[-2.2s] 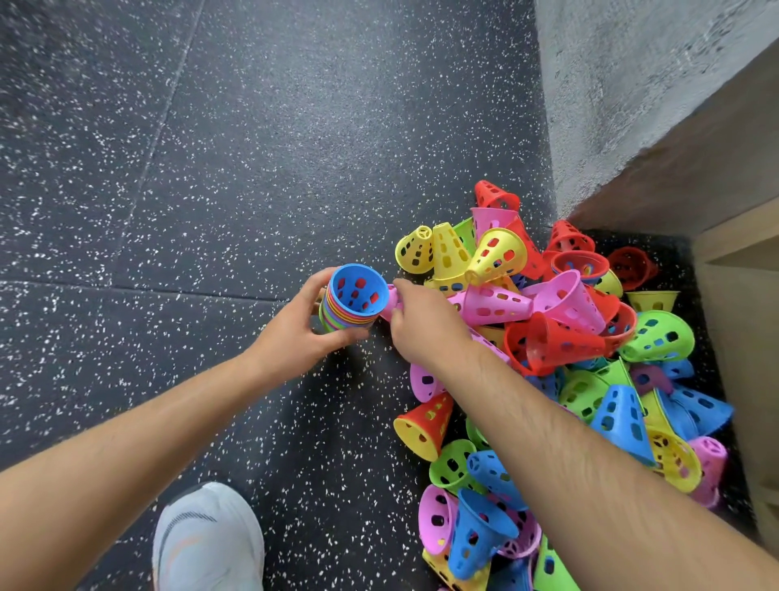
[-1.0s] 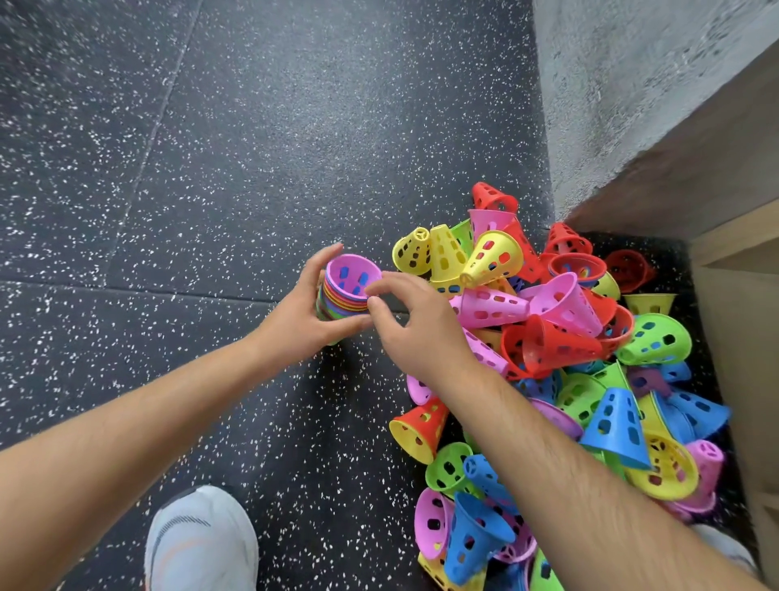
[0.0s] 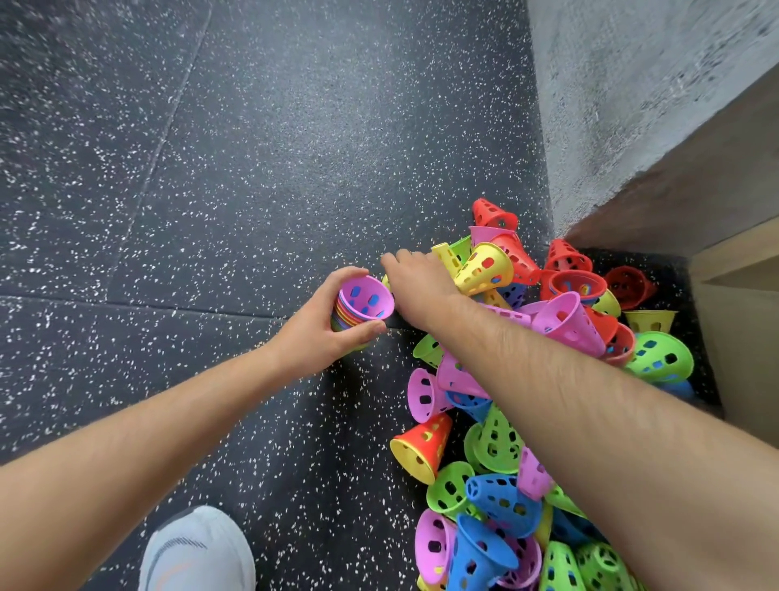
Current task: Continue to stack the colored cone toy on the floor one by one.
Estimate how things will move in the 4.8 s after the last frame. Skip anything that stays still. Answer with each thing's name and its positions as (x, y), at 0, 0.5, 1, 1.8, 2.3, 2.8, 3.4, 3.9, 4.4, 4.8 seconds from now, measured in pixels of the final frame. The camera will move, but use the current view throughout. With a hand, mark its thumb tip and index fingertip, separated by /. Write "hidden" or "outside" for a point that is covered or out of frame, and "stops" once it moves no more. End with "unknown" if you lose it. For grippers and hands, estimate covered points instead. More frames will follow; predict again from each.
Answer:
yellow cone: (389, 280) (392, 256) (364, 307) (375, 308) (368, 302) hidden hidden hidden hidden hidden
yellow cone: (484, 269) (484, 269) (484, 269) (495, 270) (403, 258) (368, 291) (367, 296) (361, 296) (363, 300) hidden
yellow cone: hidden hidden hidden hidden hidden hidden (394, 332) (408, 295) (397, 260) (370, 290)
left hand: (381, 329)/(368, 276) (380, 329)/(365, 265) (379, 337)/(356, 260) (389, 342)/(375, 277) (389, 333)/(368, 271) (384, 328)/(367, 268) (380, 331)/(362, 269) (369, 331)/(356, 274) (378, 334)/(362, 275) (380, 333)/(365, 274)
right hand: (402, 283)/(390, 263) (380, 260)/(405, 221) (359, 314)/(379, 280) (417, 296)/(430, 260) (402, 281)/(387, 243) (388, 328)/(363, 265) (384, 354)/(392, 314) (424, 279)/(415, 271) (416, 246)/(400, 233) (377, 271)/(376, 256)

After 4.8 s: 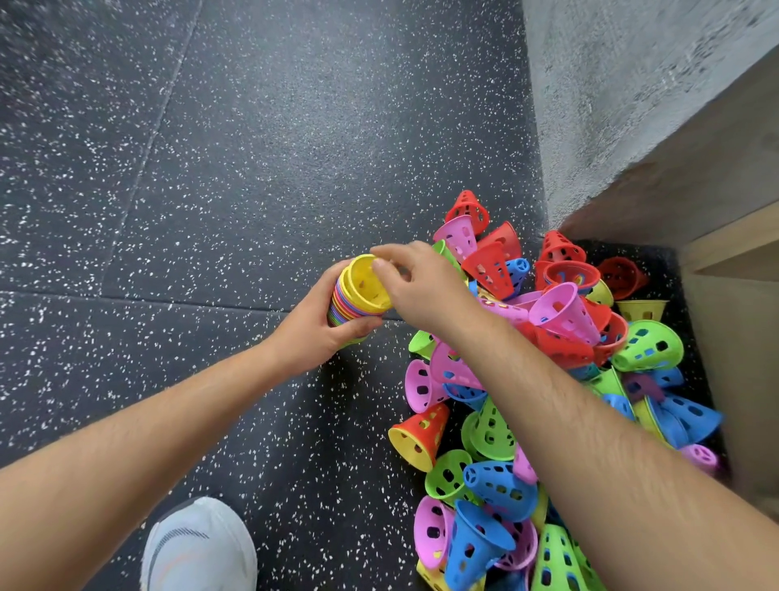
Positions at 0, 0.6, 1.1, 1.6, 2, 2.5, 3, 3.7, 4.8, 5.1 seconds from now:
stack of colored cones: (357, 301) (361, 300) (362, 299) (361, 298) (356, 296) (358, 295) (359, 296) (356, 292) (365, 251) (374, 266)
green cone: (446, 255) (446, 255) (424, 257) (381, 249) (363, 276) (372, 273) (375, 269) hidden hidden hidden
pink cone: (456, 235) (456, 235) (456, 235) (456, 235) (456, 235) (443, 246) (439, 233) (369, 255) (388, 167) (405, 191)
red cone: (467, 210) (467, 210) (467, 210) (467, 210) (467, 210) (467, 210) (467, 210) (467, 210) (437, 158) (447, 145)
left hand: (378, 324)/(363, 266) (382, 326)/(364, 262) (382, 325)/(365, 262) (382, 322)/(363, 262) (371, 319)/(352, 254) (371, 318)/(357, 258) (373, 317)/(357, 257) (373, 313)/(360, 259) (386, 259)/(367, 215) (396, 277)/(379, 228)
right hand: (375, 262)/(373, 248) (435, 271)/(421, 240) (433, 265)/(428, 258) (413, 255)/(401, 243) (387, 291)/(382, 262) (445, 264)/(434, 239) (449, 242)/(445, 237) (386, 288)/(384, 283) (416, 198)/(444, 184) (413, 186)/(447, 176)

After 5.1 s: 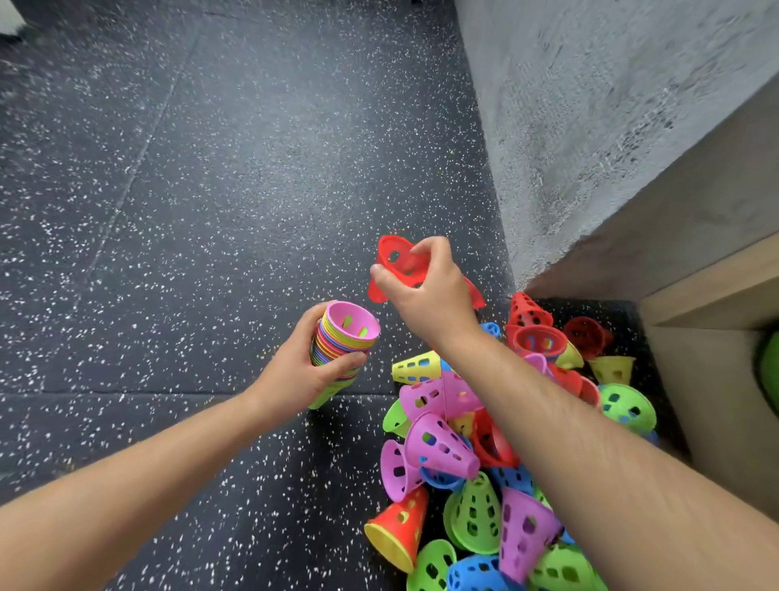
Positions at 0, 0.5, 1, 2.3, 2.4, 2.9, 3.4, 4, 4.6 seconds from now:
stack of colored cones: (341, 347) (352, 377) (373, 373) (357, 373) (358, 373) (360, 376) (364, 375) (365, 378) (359, 394)
red cone: (397, 264) (368, 384) (391, 377) (368, 363) (369, 365) hidden hidden hidden hidden
red cone: (473, 294) (473, 294) (473, 294) (403, 315) (393, 315) (373, 346) (376, 348) (380, 352) hidden
red cone: (452, 343) (452, 343) (452, 343) (452, 343) (452, 343) (452, 343) (452, 343) (436, 330) (371, 398)
left hand: (364, 359)/(345, 307) (377, 398)/(362, 337) (400, 379)/(387, 344) (377, 358)/(362, 311) (382, 359)/(363, 311) (375, 363)/(364, 310) (384, 362)/(375, 332) (383, 365)/(375, 332) (383, 395)/(367, 329)
right hand: (376, 269)/(410, 256) (350, 368)/(367, 344) (385, 351)/(398, 326) (425, 312)/(418, 292) (417, 313)/(410, 297) (384, 362)/(367, 347) (409, 350)/(397, 330) (434, 325)/(441, 320) (368, 386)/(385, 369)

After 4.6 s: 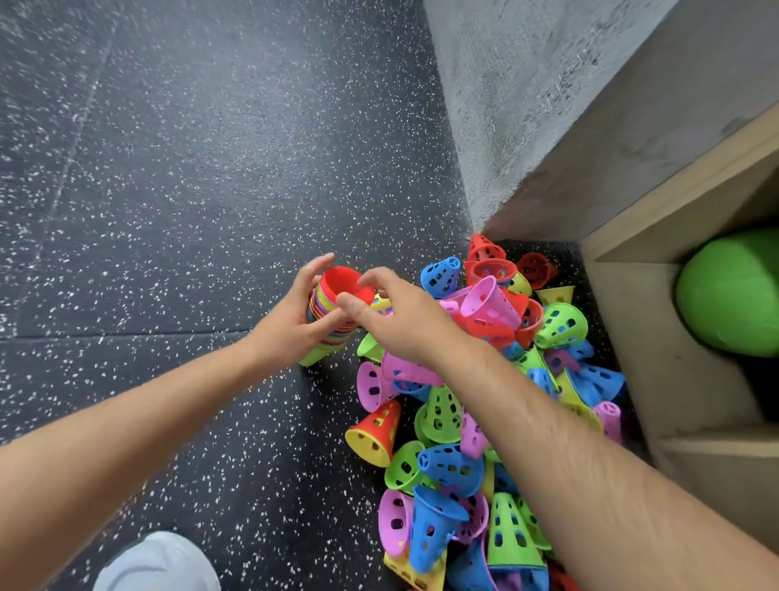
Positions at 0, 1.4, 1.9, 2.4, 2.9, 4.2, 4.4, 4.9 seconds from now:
stack of colored cones: (333, 311) (348, 340) (320, 358) (323, 360) (325, 333) (336, 321) stops
red cone: (344, 286) (401, 392) hidden hidden hidden hidden hidden hidden
pink cone: hidden (401, 293) (325, 340) (328, 335) (329, 303) (345, 297) (335, 293) hidden
nested yellow and blue cones: (385, 297) (385, 297) (385, 297) (385, 297) (385, 297) (393, 245) (367, 278) (348, 286)
left hand: (356, 308)/(338, 255) (374, 366)/(356, 301) (342, 386)/(305, 301) (317, 385)/(307, 311) (354, 324)/(321, 273) (364, 322)/(339, 274) (366, 320)/(338, 270) (368, 306)/(346, 266)
right hand: (341, 298)/(356, 289) (381, 297)/(414, 293) (340, 366)/(346, 329) (349, 361)/(347, 323) (357, 321)/(342, 292) (429, 247)/(423, 245) (398, 282)/(391, 274) (375, 304)/(363, 292)

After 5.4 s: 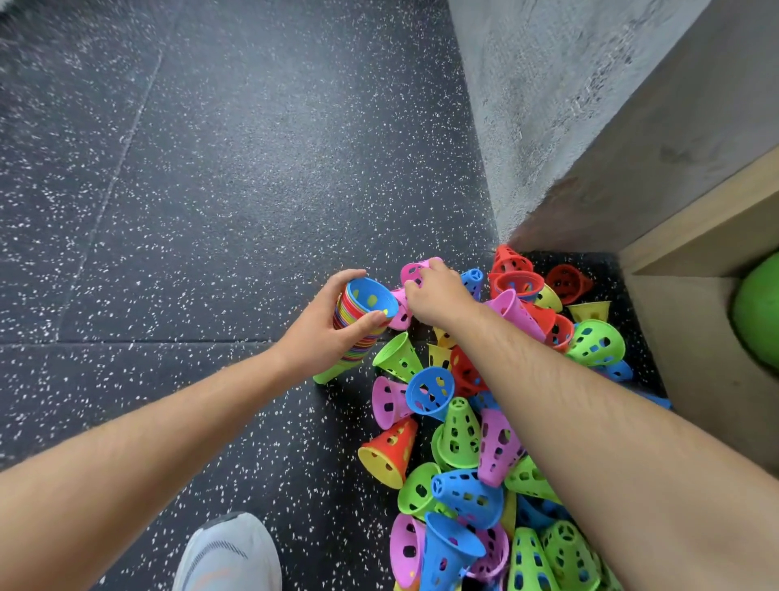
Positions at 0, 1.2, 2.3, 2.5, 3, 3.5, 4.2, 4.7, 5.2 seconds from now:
stack of colored cones: (357, 322) (343, 328) (344, 329) (346, 334) (354, 336) (351, 334) (350, 331) (364, 338) (365, 342)
pink cone: (416, 273) (358, 298) (354, 304) (356, 314) hidden hidden hidden hidden hidden
pink cone: (399, 311) hidden (424, 267) (404, 283) (370, 317) (365, 314) (363, 310) hidden hidden
green cone: (398, 356) (398, 356) (398, 356) (398, 356) (398, 356) (391, 360) (393, 285) (378, 320) (381, 325)
left hand: (381, 317)/(368, 277) (366, 349)/(350, 274) (359, 353)/(343, 279) (360, 365)/(350, 289) (369, 369)/(357, 288) (364, 365)/(352, 288) (363, 362)/(353, 284) (375, 377)/(362, 293) (378, 382)/(367, 301)
right hand: (411, 282)/(422, 280) (337, 307)/(360, 276) (398, 276)/(444, 258) (381, 286)/(423, 277) (372, 324)/(393, 302) (405, 358)/(390, 339) (420, 302)/(415, 295) (423, 369)/(425, 352) (416, 405)/(424, 394)

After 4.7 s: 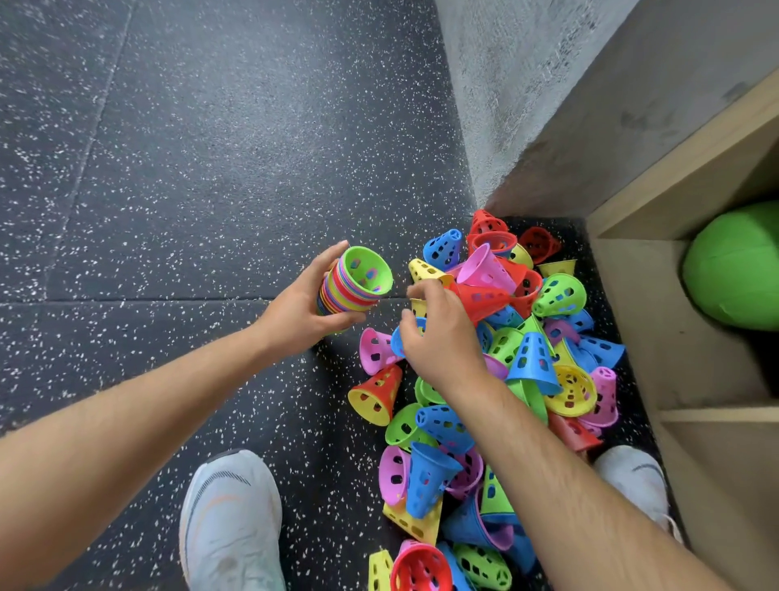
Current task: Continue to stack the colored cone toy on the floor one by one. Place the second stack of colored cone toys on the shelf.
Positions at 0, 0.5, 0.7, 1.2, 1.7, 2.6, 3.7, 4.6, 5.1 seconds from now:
stack of colored cones: (352, 286) (353, 289) (353, 286) (352, 285) (341, 281) (334, 280) (356, 248) hidden hidden
blue cone: (403, 340) (405, 337) (402, 339) (396, 243) (351, 261) (342, 258) hidden hidden hidden
pink cone: (377, 351) (377, 351) (377, 351) (377, 351) (374, 332) (393, 229) (376, 205) hidden hidden
left hand: (363, 322)/(350, 245) (366, 324)/(354, 252) (363, 323)/(351, 252) (359, 323)/(348, 252) (347, 315)/(336, 253) (344, 313)/(328, 249) (354, 308)/(344, 261) unknown
right hand: (407, 312)/(409, 297) (401, 347)/(407, 340) (407, 324)/(413, 330) (424, 242)/(422, 242) (394, 322)/(380, 311) (420, 241)/(417, 241) (380, 263)/(371, 203) unknown

